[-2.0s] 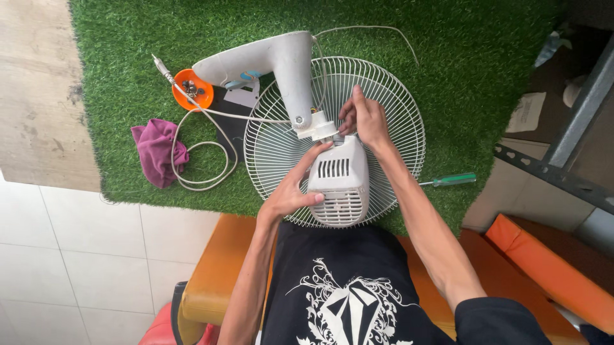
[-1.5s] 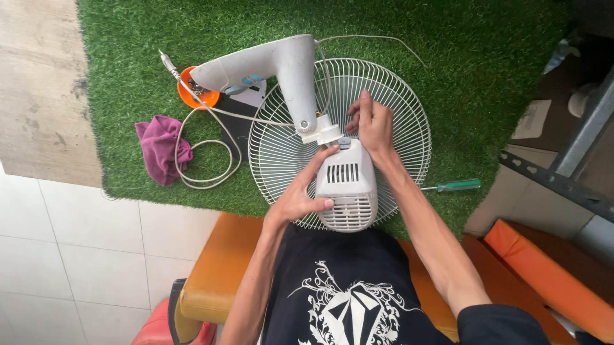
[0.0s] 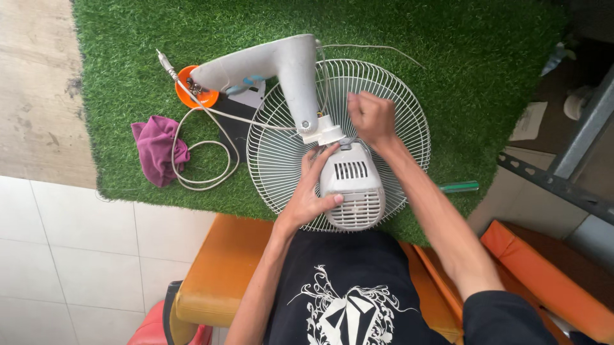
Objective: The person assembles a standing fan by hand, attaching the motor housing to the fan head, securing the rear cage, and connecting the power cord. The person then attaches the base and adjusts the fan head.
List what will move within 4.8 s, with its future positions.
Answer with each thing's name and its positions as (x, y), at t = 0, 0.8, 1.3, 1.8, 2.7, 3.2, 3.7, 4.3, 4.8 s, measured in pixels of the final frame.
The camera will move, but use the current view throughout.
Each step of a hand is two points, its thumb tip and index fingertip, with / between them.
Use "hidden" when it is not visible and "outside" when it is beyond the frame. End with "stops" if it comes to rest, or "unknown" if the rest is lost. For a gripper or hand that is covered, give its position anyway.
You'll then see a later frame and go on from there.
white vented motor housing: (352, 188) (354, 186) (348, 179) (353, 179) (362, 179) (357, 175) (352, 184) (359, 176) (360, 174)
white fan with wire cage: (336, 138) (344, 140) (342, 134) (342, 136) (338, 154) stops
left hand: (342, 201)/(336, 146) (344, 192)/(329, 149) (312, 178)/(312, 158) (346, 200)/(317, 160) (358, 214)/(353, 180) (358, 229)/(355, 184) (357, 233)/(352, 189) (362, 227)/(360, 182) (360, 226)/(366, 192)
right hand: (351, 95)/(358, 118) (386, 214)/(381, 155) (372, 203)/(379, 158) (358, 212)/(377, 158) (365, 196)/(360, 179) (362, 190)/(360, 186) (364, 197)/(367, 190) (353, 202)/(362, 195) (355, 184)/(357, 176)

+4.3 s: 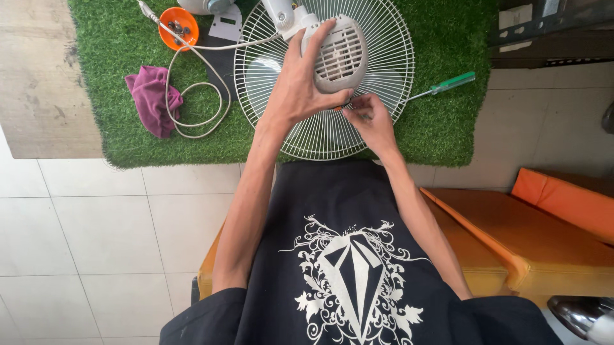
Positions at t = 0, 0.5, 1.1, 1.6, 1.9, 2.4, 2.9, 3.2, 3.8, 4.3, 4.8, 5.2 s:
white vented motor housing: (339, 56) (341, 62) (342, 62) (341, 64) (337, 64) (338, 72) (338, 69) (341, 72) (338, 75) (338, 71) (317, 65) (327, 61)
white fan with wire cage: (323, 65) (323, 65) (323, 65) (323, 65) (323, 65) (323, 65) (318, 69) (314, 67) (310, 68) (311, 64) (299, 57) (301, 55)
left hand: (349, 98)/(329, 21) (349, 107)/(338, 32) (355, 107)/(332, 32) (304, 79)/(302, 60) (300, 88)/(298, 79) (309, 100)/(307, 88) (310, 100)/(307, 89) (310, 101)/(307, 92) (285, 70)/(290, 70) (290, 69)/(294, 70) (290, 66)/(297, 75) (320, 67)/(290, 42)
right hand: (346, 112)/(354, 104) (346, 98)/(347, 92) (347, 100)/(355, 85) (314, 104)/(371, 51) (315, 104)/(369, 50) (315, 110)/(369, 61) (313, 109)/(367, 61) (314, 110)/(362, 68) (312, 114)/(360, 69) (301, 41)/(326, 13) (321, 24)/(319, 19) (343, 37)/(355, 18)

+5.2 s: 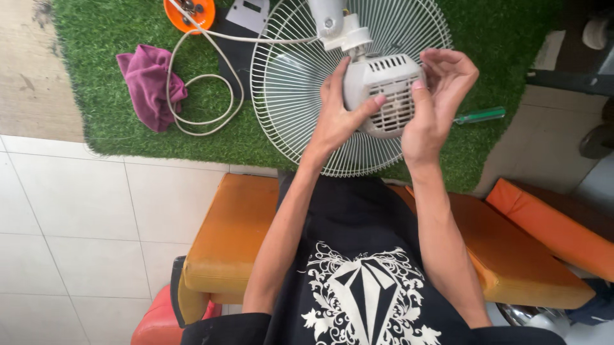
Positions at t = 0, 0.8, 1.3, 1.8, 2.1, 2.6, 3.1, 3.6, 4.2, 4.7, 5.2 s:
white vented motor housing: (384, 94) (384, 97) (375, 97) (378, 98) (374, 99) (380, 103) (377, 105) (370, 101) (367, 98) (365, 98) (370, 98)
white fan with wire cage: (352, 77) (361, 85) (361, 84) (363, 80) (363, 83) (363, 82) (364, 84) (367, 86) (368, 89) (369, 88) (372, 85)
left hand: (379, 105)/(341, 60) (374, 105)/(347, 65) (363, 102)/(346, 65) (365, 103)/(345, 66) (361, 102)/(345, 67) (371, 112)/(345, 69) (368, 115)/(350, 70) (364, 106)/(346, 65) (358, 104)/(343, 65) (358, 106)/(346, 65) (363, 105)/(347, 63)
right hand: (419, 84)/(437, 66) (374, 129)/(386, 110) (381, 127)/(387, 110) (383, 127)/(393, 109) (378, 129)/(391, 113) (393, 126)/(391, 106) (376, 149)/(383, 117) (399, 118)/(382, 112) (389, 110)/(383, 104) (384, 110)/(379, 98) (388, 113)/(383, 92)

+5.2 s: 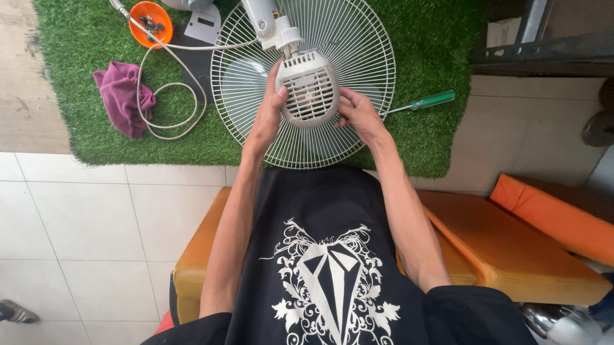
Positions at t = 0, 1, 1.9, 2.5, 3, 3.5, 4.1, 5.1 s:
white vented motor housing: (308, 89) (316, 93) (319, 85) (325, 88) (323, 87) (323, 87) (325, 80) (320, 81)
left hand: (283, 90)/(279, 59) (305, 102)/(289, 62) (286, 84)/(294, 86) (298, 104)/(298, 88) (300, 104)/(298, 89) (297, 106)/(298, 90) (331, 101)/(296, 67) (308, 97)/(286, 62)
right hand: (332, 104)/(328, 86) (338, 109)/(332, 73) (286, 115)/(295, 60) (304, 111)/(308, 64) (304, 111)/(308, 68) (305, 112)/(304, 74) (336, 104)/(347, 55) (334, 49)/(324, 60)

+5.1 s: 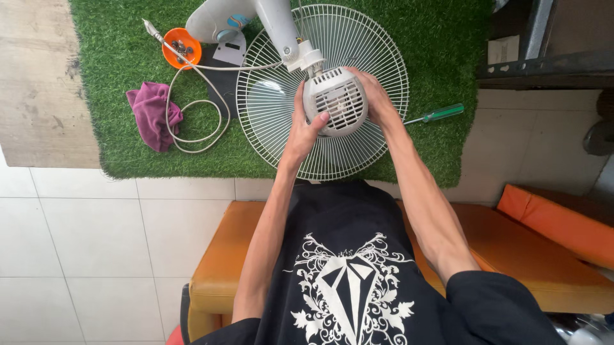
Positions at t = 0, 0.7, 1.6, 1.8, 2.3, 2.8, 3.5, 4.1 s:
white fan with wire cage: (322, 91) (327, 85) (331, 83) (333, 83) (325, 86) (328, 87) (325, 96) (322, 96)
left hand: (328, 116)/(305, 84) (346, 114)/(362, 73) (379, 63)/(378, 60) (378, 65)/(379, 58) (378, 78)/(376, 68) (378, 83)/(378, 68) (367, 74)/(371, 65) (337, 73)/(332, 72)
right hand: (348, 71)/(339, 80) (362, 86)/(353, 80) (349, 125)/(350, 112) (353, 121)/(352, 110) (361, 94)/(352, 99) (354, 89)/(356, 82) (365, 116)/(353, 112) (363, 116)/(346, 119)

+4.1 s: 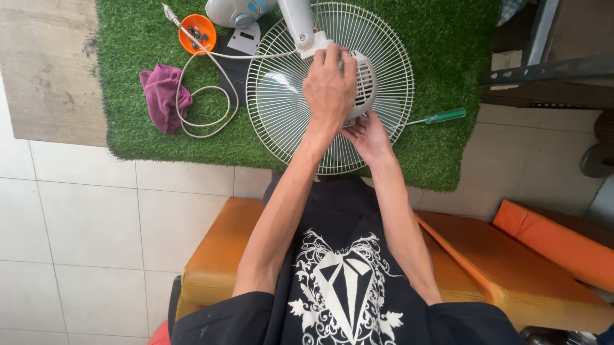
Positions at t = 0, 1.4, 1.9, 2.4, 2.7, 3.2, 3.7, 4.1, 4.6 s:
white vented motor housing: (347, 86) (353, 90) (358, 94) (370, 101) (372, 101) (375, 98) (376, 94) (372, 90) (363, 84)
white fan with wire cage: (329, 87) (331, 87) (347, 92) stops
left hand: (347, 53)/(343, 53) (360, 55)/(355, 53) (309, 102)/(315, 96) (329, 110)/(333, 103) (332, 111)/(331, 104) (336, 116)/(340, 120) (331, 112)/(340, 116) (327, 105)/(337, 110) (341, 97)/(341, 105)
right hand: (368, 108)/(351, 112) (357, 115)/(329, 106) (339, 132)/(394, 118) (333, 121)/(382, 117) (336, 120)/(378, 115) (340, 119)/(388, 112) (340, 119)/(394, 111) (351, 127)/(406, 106) (353, 68)/(370, 55)

